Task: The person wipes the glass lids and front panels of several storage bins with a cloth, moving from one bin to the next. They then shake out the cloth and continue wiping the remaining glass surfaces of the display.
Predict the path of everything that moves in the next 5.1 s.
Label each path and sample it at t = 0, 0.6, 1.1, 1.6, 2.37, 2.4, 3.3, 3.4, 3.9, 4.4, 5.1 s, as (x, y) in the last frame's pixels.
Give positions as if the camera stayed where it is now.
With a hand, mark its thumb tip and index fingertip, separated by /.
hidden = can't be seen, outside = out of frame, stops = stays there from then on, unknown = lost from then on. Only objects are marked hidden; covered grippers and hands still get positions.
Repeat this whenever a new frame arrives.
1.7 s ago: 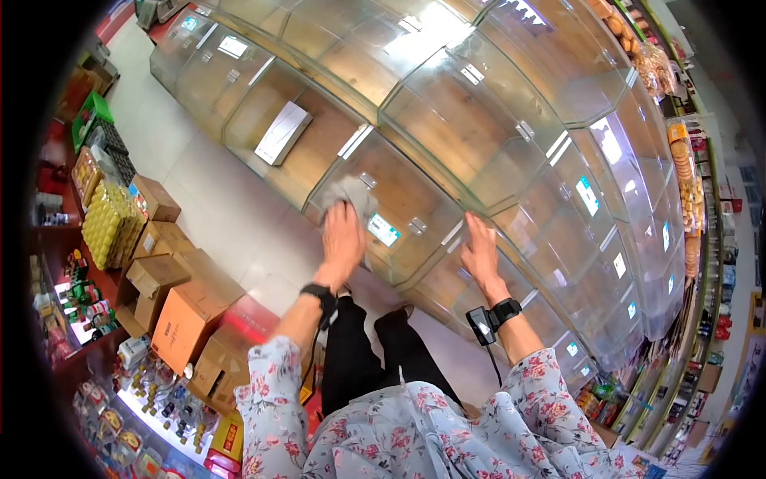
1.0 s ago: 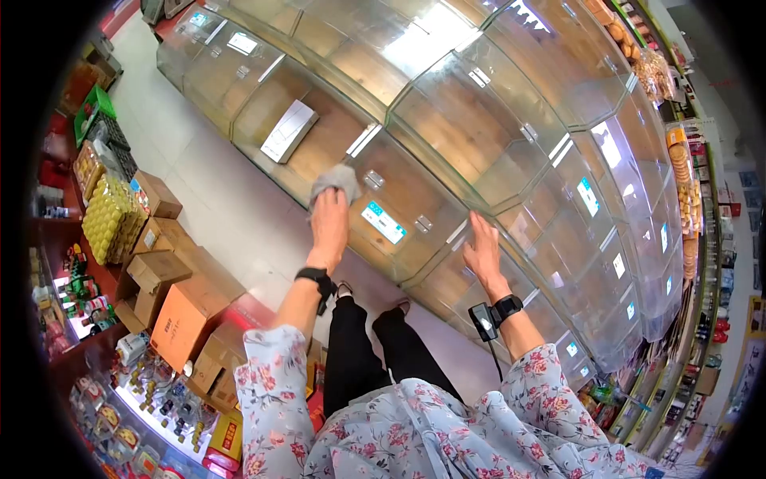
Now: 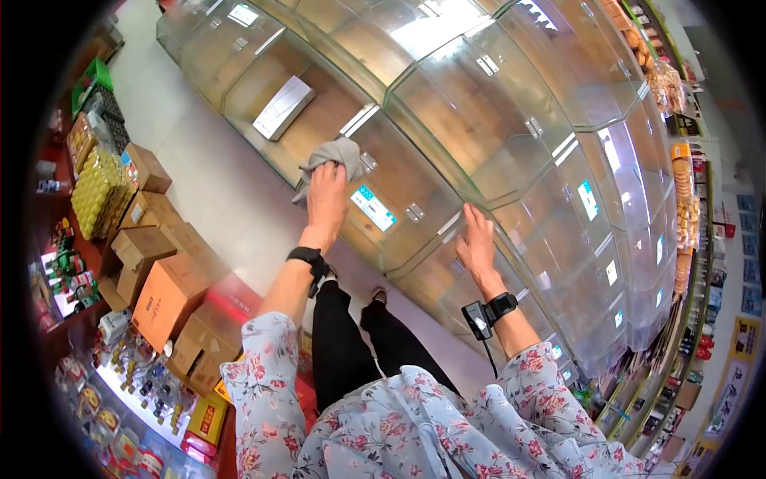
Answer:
gray cleaning cloth: (330, 159) (387, 240) (334, 228) (420, 237) (339, 163) (339, 165) (212, 66) (224, 30) (234, 54) (258, 19) (237, 9)
left hand: (338, 185)/(342, 170) (398, 265)/(396, 249) (340, 218)/(331, 216) (441, 266)/(442, 249) (350, 191)/(353, 179) (346, 195)/(350, 183) (207, 71)/(208, 69) (218, 43)/(221, 36) (221, 75)/(230, 66) (254, 31)/(263, 23) (231, 21)/(236, 16)
right hand: (467, 237)/(467, 204) (466, 234)/(465, 206) (467, 238)/(464, 208) (466, 240)/(467, 208) (465, 244)/(465, 207) (465, 244)/(465, 207) (451, 243)/(464, 205) (451, 240)/(466, 203) (376, 118)/(383, 104) (279, 31)/(286, 14) (264, 41)/(278, 12)

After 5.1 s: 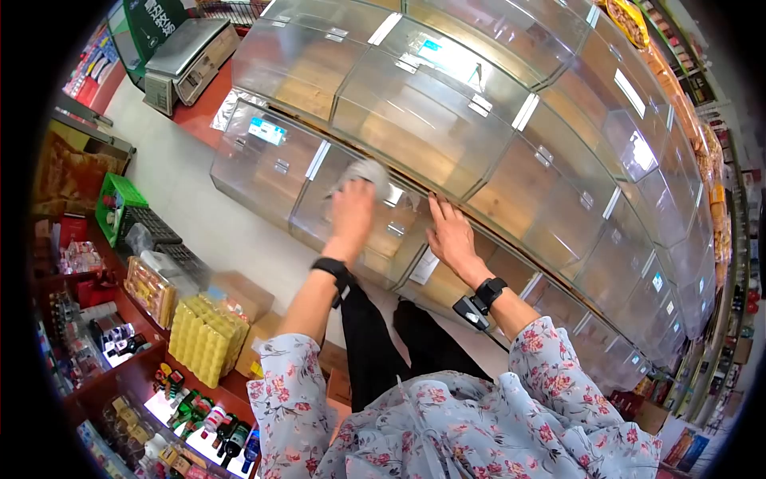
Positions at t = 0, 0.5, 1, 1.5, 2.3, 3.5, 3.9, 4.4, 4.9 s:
gray cleaning cloth: (363, 180) (334, 181) (309, 203) (345, 214) (365, 234) (328, 241) (308, 198) (309, 240) (396, 273)
left hand: (365, 201)/(366, 191) (345, 206)/(344, 192) (320, 227)/(318, 215) (372, 228)/(371, 218) (369, 258)/(368, 245) (345, 259)/(333, 247) (329, 210)/(321, 194) (323, 237)/(308, 235) (414, 292)/(409, 279)

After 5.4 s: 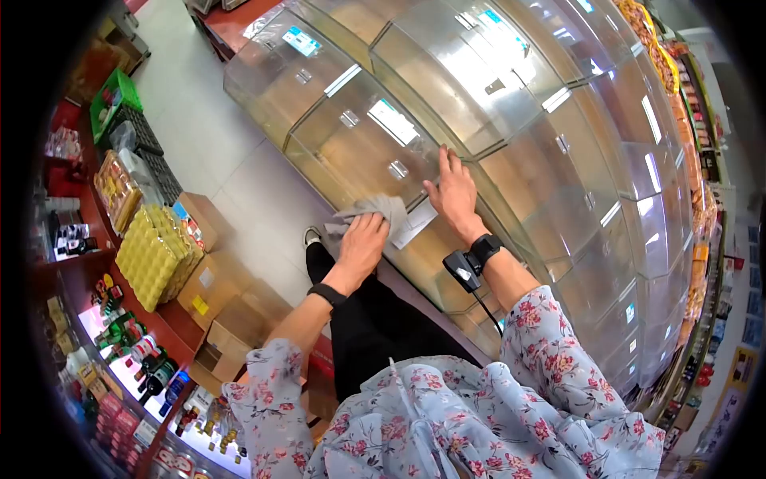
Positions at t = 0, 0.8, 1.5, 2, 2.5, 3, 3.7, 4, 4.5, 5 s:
gray cleaning cloth: (373, 213) (368, 201) (328, 150) (242, 48) (257, 58) (234, 66) (249, 48) (272, 19) (273, 21) (264, 32)
left hand: (380, 237)/(384, 228) (362, 227)/(368, 213) (326, 178)/(333, 164) (250, 62)/(247, 54) (261, 76)/(261, 66) (240, 85)/(238, 75) (254, 65)/(259, 53) (279, 31)/(287, 22) (273, 37)/(279, 31) (282, 40)/(284, 33)
right hand: (428, 184)/(446, 145) (429, 185)/(445, 146) (418, 191)/(446, 147) (351, 105)/(370, 71) (339, 100)/(362, 58) unknown

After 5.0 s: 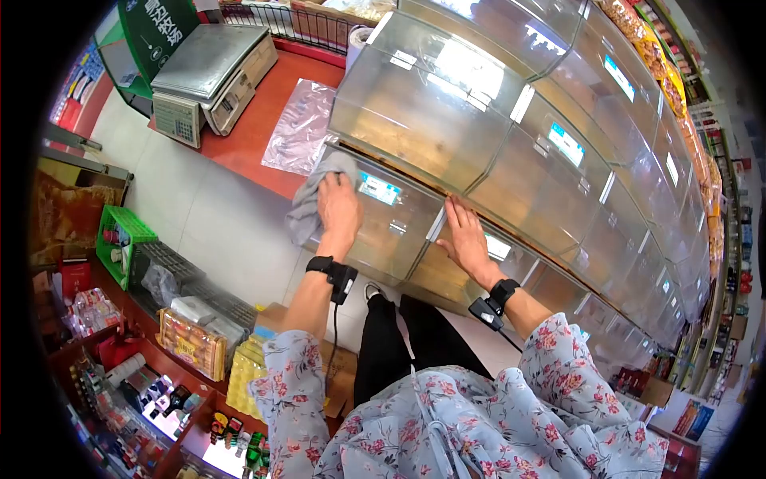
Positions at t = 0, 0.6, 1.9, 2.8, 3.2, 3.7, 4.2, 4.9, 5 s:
gray cleaning cloth: (321, 184) (390, 199) (398, 235) (390, 254) (292, 221) (372, 273) (281, 234) (313, 170) (307, 191)
left hand: (350, 191)/(345, 180) (421, 215)/(421, 206) (415, 252)/(412, 237) (417, 265)/(413, 251) (317, 221)/(300, 219) (389, 265)/(366, 268) (279, 231)/(288, 233) (315, 172)/(325, 177) (308, 194)/(313, 202)

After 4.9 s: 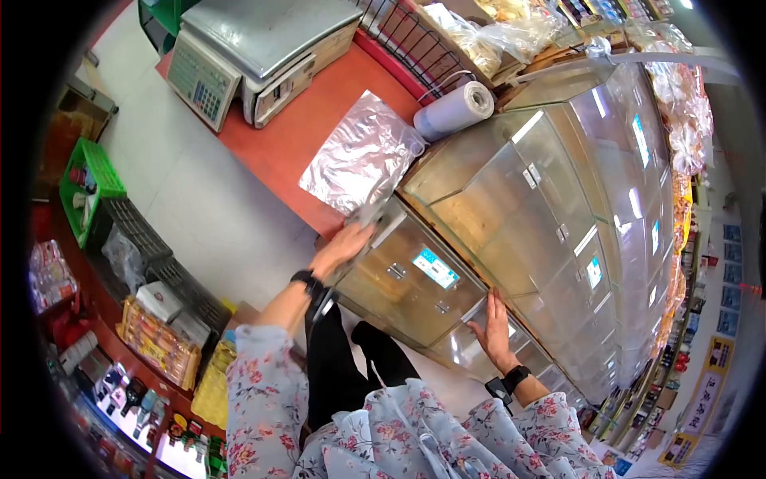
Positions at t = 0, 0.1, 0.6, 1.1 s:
gray cleaning cloth: (365, 217) (350, 237) (454, 165) (467, 138)
left hand: (372, 225)/(372, 226) (356, 245)/(352, 248) (456, 172)/(456, 172) (477, 139)/(474, 145)

